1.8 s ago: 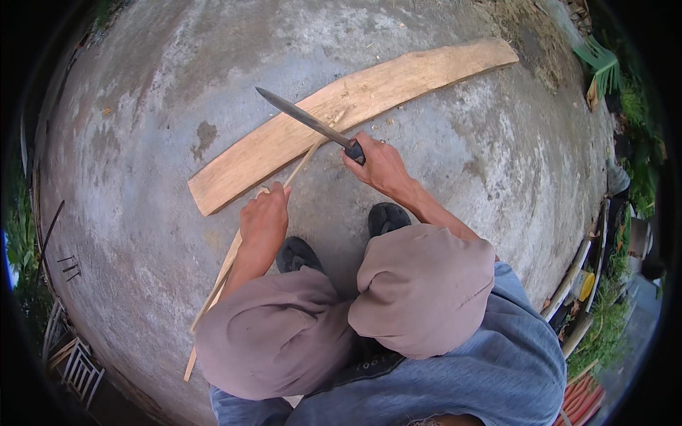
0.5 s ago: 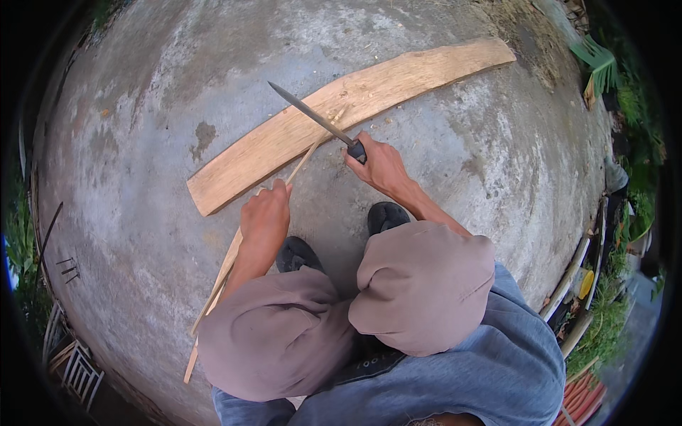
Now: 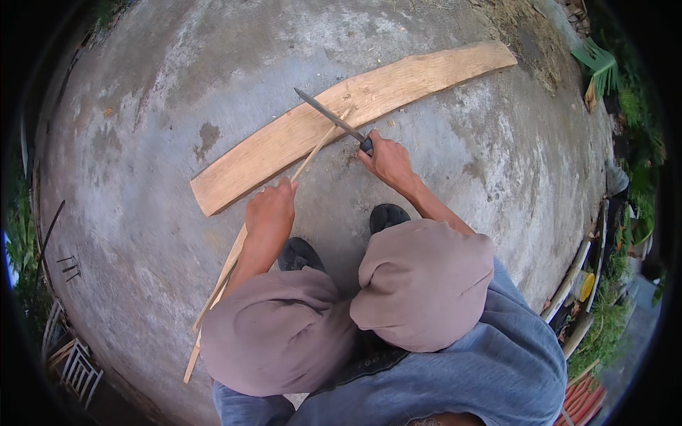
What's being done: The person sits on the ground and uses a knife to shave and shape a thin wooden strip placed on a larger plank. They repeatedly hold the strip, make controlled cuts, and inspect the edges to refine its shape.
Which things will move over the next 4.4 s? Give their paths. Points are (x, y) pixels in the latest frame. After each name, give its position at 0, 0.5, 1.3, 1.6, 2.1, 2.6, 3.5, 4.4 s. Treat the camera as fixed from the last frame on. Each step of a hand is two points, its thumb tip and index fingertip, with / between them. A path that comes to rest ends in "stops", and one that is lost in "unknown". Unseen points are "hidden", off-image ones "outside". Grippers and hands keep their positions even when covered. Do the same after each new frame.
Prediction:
large knife with black handle: (339, 121) (353, 121) (351, 115) (348, 118) (354, 112) (360, 108) (352, 118) (337, 120)
left hand: (293, 183)/(280, 193) (290, 186)/(279, 190) (281, 193)/(275, 195) (282, 192)/(276, 193) (282, 193)/(276, 190) (280, 193)/(274, 193) (281, 191)/(276, 192) (295, 191)/(286, 200)
right hand: (358, 150)/(371, 146) (353, 144)/(364, 146) (354, 140)/(361, 142) (356, 143)/(363, 143) (352, 143)/(360, 144) (355, 136)/(361, 140) (355, 142)/(362, 147) (356, 149)/(366, 139)

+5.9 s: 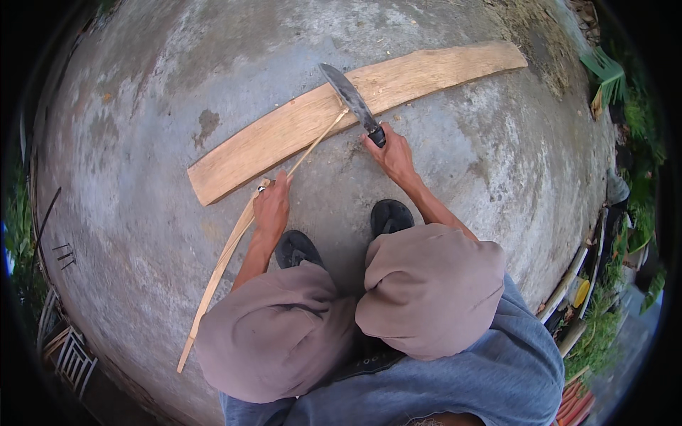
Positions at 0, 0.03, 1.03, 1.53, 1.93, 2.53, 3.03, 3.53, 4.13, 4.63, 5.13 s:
large knife with black handle: (359, 110) (366, 107) (334, 110) (341, 107) (348, 106) (359, 112) (370, 97) (371, 106) (370, 104) (364, 119) (338, 113)
thin wooden strip: (285, 180) (286, 179) (297, 182) (297, 182) (299, 181) (293, 183) (292, 183) (295, 182) (292, 184) (291, 186) (297, 186)
left hand: (288, 182)/(281, 185) (290, 181)/(282, 184) (302, 183)/(300, 165) (302, 181)/(300, 166) (301, 181)/(298, 173) (297, 185)/(290, 189) (295, 186)/(289, 190) (296, 186)/(289, 188) (294, 187)/(288, 188) (295, 188)/(288, 191) (302, 186)/(289, 198)
right hand: (363, 139)/(377, 137) (364, 139)/(378, 138) (359, 141)/(368, 131) (360, 141)/(370, 132) (361, 142)/(372, 133) (366, 132)/(376, 130) (367, 126)/(375, 125) (365, 133)/(373, 133) (368, 130)/(376, 130) (359, 141)/(366, 144) (368, 145)/(373, 129)

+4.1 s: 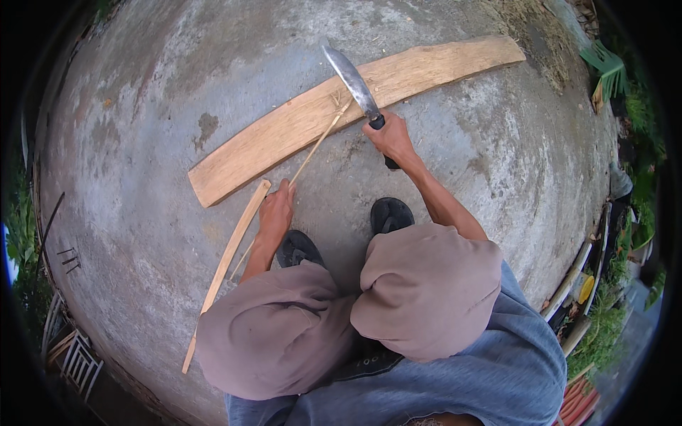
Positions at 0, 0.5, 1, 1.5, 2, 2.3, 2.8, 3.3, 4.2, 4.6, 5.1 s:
large knife with black handle: (365, 103) (359, 119) (333, 113) (335, 110) (333, 111) (331, 114) (369, 97) (357, 109) (343, 134) (349, 122) (374, 98)
thin wooden strip: (290, 185) (289, 187) (294, 187) (293, 189) (294, 189) (294, 190) (290, 186) (289, 186) (308, 187) stops
left hand: (292, 188)/(287, 189) (293, 189)/(287, 192) (299, 187)/(287, 199) (298, 189)/(288, 200) (300, 188)/(289, 198) (300, 188)/(290, 199) (297, 184)/(291, 202) (297, 183)/(291, 203) (313, 187)/(309, 210) (314, 187)/(311, 209) (305, 186)/(316, 199)
right hand: (364, 129)/(372, 129) (355, 140)/(363, 143) (364, 144)/(369, 128) (364, 143)/(370, 129) (362, 145)/(368, 130) (367, 143)/(372, 128) (363, 122)/(378, 121) (356, 129)/(369, 130) (372, 150)/(375, 139) (380, 145)/(381, 135) (385, 134)/(395, 127)

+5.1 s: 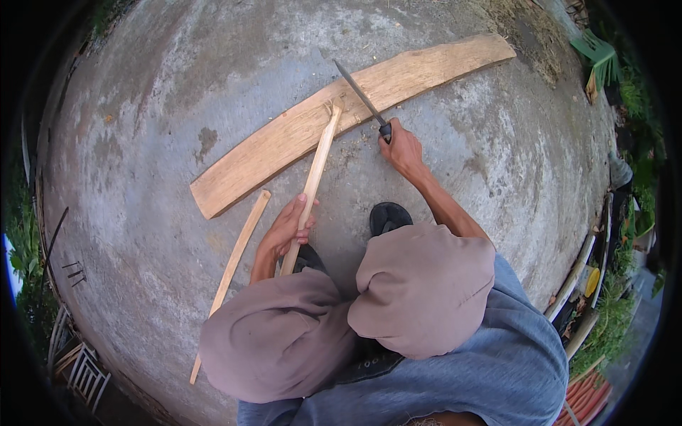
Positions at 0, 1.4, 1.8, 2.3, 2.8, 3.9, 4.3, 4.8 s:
large knife with black handle: (369, 104) (363, 114) (367, 125) stops
thin wooden strip: (309, 195) (254, 178) (271, 106) (301, 109) (302, 109) (299, 120) (264, 153) (270, 211)
left hand: (304, 194)/(316, 206) (267, 190)/(266, 165) (256, 156)/(254, 145) (294, 185)/(299, 183) (299, 190)/(303, 187) (293, 188)/(295, 185) (289, 184)/(279, 158) (284, 205)/(274, 191)
right hand: (381, 140)/(391, 132) (347, 141)/(358, 133) (332, 155)/(335, 181) (324, 151)/(317, 176) (331, 147)/(331, 175) (341, 159)/(333, 180) (342, 149)/(349, 181) (373, 133)/(385, 125)

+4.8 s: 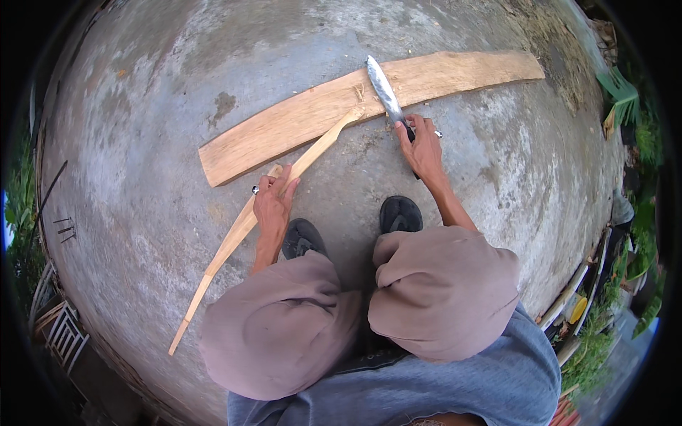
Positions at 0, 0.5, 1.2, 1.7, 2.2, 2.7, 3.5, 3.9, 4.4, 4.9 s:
large knife with black handle: (393, 112) (389, 110) (337, 112) (324, 112) (328, 91) (326, 112) (330, 107) (327, 114) (317, 116) (334, 94)
thin wooden strip: (279, 187) (298, 179) (298, 169) stops
left hand: (295, 184)/(287, 167) (312, 173)/(302, 155) (304, 164)/(302, 169) stops
right hand: (398, 124)/(409, 119) (390, 149)/(402, 139) (349, 147)/(361, 136) (342, 144)/(356, 131) (339, 135)/(355, 125) (340, 141)/(355, 138) (342, 139)/(355, 136) (343, 145)/(357, 137) (341, 146)/(356, 137) (344, 135)/(358, 125)

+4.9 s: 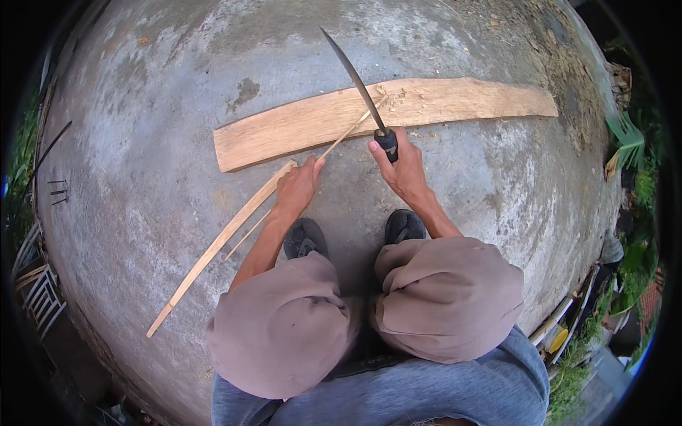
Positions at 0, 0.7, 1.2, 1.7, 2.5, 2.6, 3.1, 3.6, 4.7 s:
large knife with black handle: (368, 100) (369, 102) (372, 104) (370, 106) (367, 122) (369, 119) (368, 116) (368, 108) (364, 104)
right hand: (371, 142)/(383, 134) (367, 139)/(378, 144) (371, 138)/(377, 144) (370, 137)/(377, 146) (371, 135)/(373, 154) (373, 135)/(375, 154) (371, 135)/(375, 149) (371, 136)/(380, 148) (369, 135)/(379, 141)

